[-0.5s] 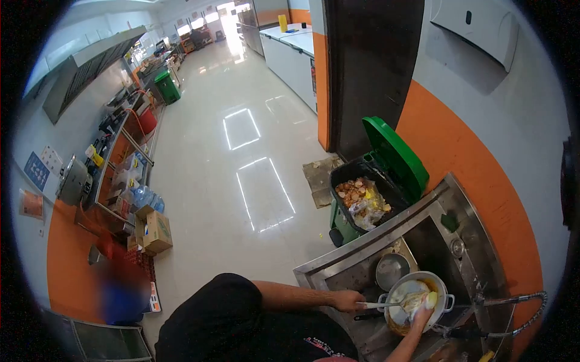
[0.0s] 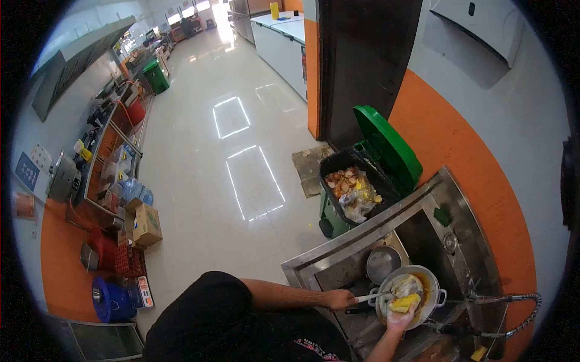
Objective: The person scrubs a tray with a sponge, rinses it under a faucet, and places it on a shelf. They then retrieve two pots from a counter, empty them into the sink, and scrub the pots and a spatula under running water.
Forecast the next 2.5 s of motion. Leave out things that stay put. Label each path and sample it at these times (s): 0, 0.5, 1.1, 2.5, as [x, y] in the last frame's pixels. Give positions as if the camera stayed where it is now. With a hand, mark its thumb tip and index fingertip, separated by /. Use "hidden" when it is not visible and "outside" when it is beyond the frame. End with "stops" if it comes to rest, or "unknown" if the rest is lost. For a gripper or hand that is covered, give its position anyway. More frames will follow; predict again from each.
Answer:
slotted spatula with white handle: [377, 295] [385, 309] [391, 307] [383, 279]
yellow sponge: [405, 303] [403, 306] [404, 311] [410, 266]
green scouring pad: [442, 216] [442, 216] [442, 216] [436, 233]
left hand: [358, 298]/[348, 303] [367, 303]/[348, 315] [371, 300]/[359, 317] [369, 291]/[363, 288]
right hand: [416, 301]/[409, 291] [421, 298]/[420, 295] [412, 315]/[425, 315] [442, 233]/[446, 234]

